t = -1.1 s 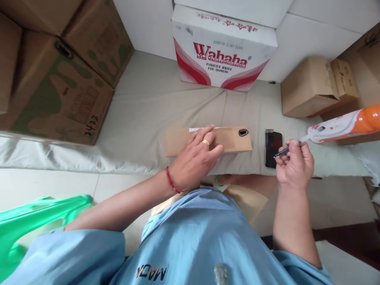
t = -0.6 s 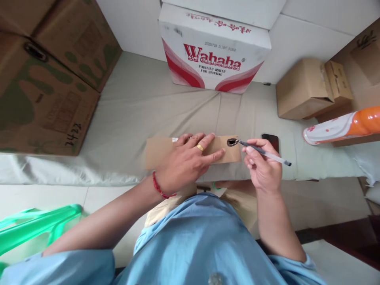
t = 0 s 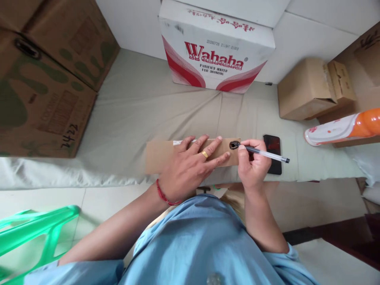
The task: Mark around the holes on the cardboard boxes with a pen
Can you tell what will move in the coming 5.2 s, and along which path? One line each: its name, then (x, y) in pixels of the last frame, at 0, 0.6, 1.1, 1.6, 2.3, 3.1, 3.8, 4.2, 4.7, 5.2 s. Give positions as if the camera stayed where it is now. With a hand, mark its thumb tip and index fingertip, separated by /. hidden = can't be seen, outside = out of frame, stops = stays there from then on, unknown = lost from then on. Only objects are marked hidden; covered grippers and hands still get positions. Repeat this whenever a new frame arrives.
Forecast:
black and white pen: (263, 153) (262, 152) (257, 155) (258, 157) (264, 157) (265, 155) (251, 156) (244, 155) stops
black smartphone: (273, 154) (273, 154) (273, 154) (273, 154) (273, 154) (273, 154) (273, 154) (272, 151) (273, 153) (263, 175)
right hand: (242, 145)/(241, 145) (244, 144)/(243, 145) (238, 147)/(238, 146) (238, 150)/(237, 149) (245, 150)/(244, 151) (248, 146)/(248, 147) (253, 153)/(249, 148) (260, 158)/(278, 150) (260, 161)/(276, 160) (255, 184)/(267, 168)

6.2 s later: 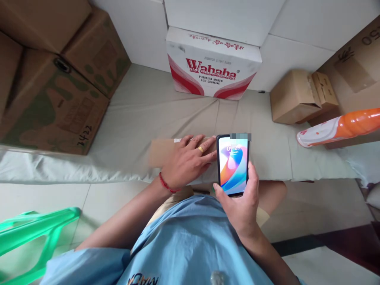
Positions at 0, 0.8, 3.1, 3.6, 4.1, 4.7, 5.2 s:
narrow cardboard box with white label: (193, 153) (195, 151) (278, 109) stops
black smartphone: (233, 165) (268, 156) (269, 160) stops
plain cardboard box with torn corner: hidden hidden hidden hidden (176, 152) (219, 167) (206, 154)
left hand: (210, 161)/(216, 153) (206, 162)/(215, 143) unknown
right hand: (217, 182)/(250, 161) (259, 163)/(274, 157) (244, 171)/(242, 169) (245, 174)/(241, 173) (250, 175)/(251, 156) (254, 164)/(250, 154) (237, 180)/(243, 157)

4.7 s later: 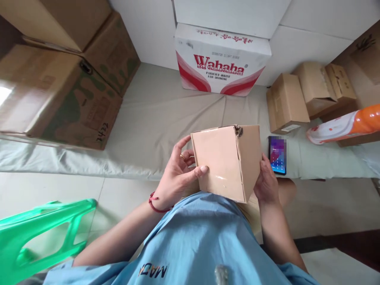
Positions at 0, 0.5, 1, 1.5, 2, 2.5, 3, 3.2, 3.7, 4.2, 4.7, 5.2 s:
black and white pen: (247, 150) (247, 150) (247, 150) hidden hidden hidden hidden hidden hidden hidden hidden (255, 99)
plain cardboard box with torn corner: (227, 162) (215, 149) (210, 142) (235, 145) (237, 146) (231, 173) (215, 151) (218, 150) (214, 161) (216, 152) stops
left hand: (207, 167)/(192, 137) (177, 148)/(189, 148) (178, 154)/(189, 157) (173, 154)/(194, 178) (161, 157)/(186, 144) (224, 208)/(226, 170) (189, 166)/(175, 137) (186, 166)/(178, 141) (191, 175)/(179, 157) (200, 176)/(205, 159) (206, 168)/(208, 158) (201, 164)/(206, 156)
right hand: (263, 160)/(258, 150) (245, 175)/(251, 153) (249, 184)/(269, 164) (270, 172)/(276, 156) (280, 176)/(284, 156) (273, 166)/(267, 160) unknown

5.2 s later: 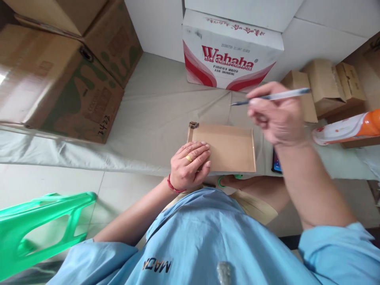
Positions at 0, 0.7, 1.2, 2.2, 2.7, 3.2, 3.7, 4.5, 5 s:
black and white pen: (271, 97) (214, 111) (213, 112) (213, 112) (216, 110) (218, 108) (284, 110) (263, 141) (263, 141)
black smartphone: (277, 161) (277, 161) (277, 161) (277, 161) (277, 161) (277, 161) (279, 157) (281, 152) (283, 156)
plain cardboard box with torn corner: (221, 148) (220, 148) (219, 148) (219, 148) (219, 148) (218, 148) (220, 147) (228, 145) (229, 144)
left hand: (207, 162)/(213, 154) (197, 167)/(199, 150) (197, 166)/(199, 149) (197, 167)/(198, 150) (197, 167)/(199, 150) (197, 167)/(199, 150) (198, 167)/(199, 149) (216, 171)/(208, 151) (212, 171)/(205, 151)
right hand: (249, 102)/(250, 100) (199, 113)/(201, 122) (202, 114)/(202, 121) (204, 115)/(203, 122) (207, 111)/(206, 119) (208, 110)/(207, 116) (273, 104)/(268, 100) (269, 162)/(289, 160) (270, 166)/(286, 165)

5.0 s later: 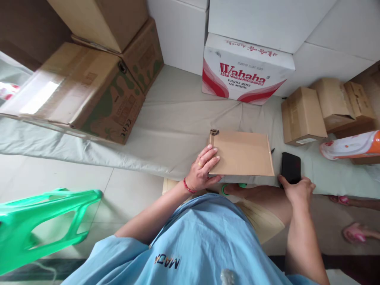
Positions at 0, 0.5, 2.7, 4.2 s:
black smartphone: (291, 168) (266, 160) (293, 164) (292, 168)
plain cardboard box with torn corner: (241, 153) (238, 153) (240, 153) (340, 84)
right hand: (278, 177)/(294, 177) (255, 177)/(269, 153) (280, 168)/(296, 169) (312, 123)/(379, 113)

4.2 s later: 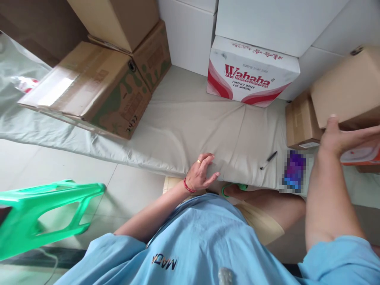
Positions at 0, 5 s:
plain cardboard box with torn corner: (347, 89) (356, 89)
large cardboard box with green print: (89, 89) (240, 135)
left hand: (218, 174)/(215, 158) (181, 159)/(182, 144)
right hand: (318, 128)/outside (288, 193)/(272, 176)

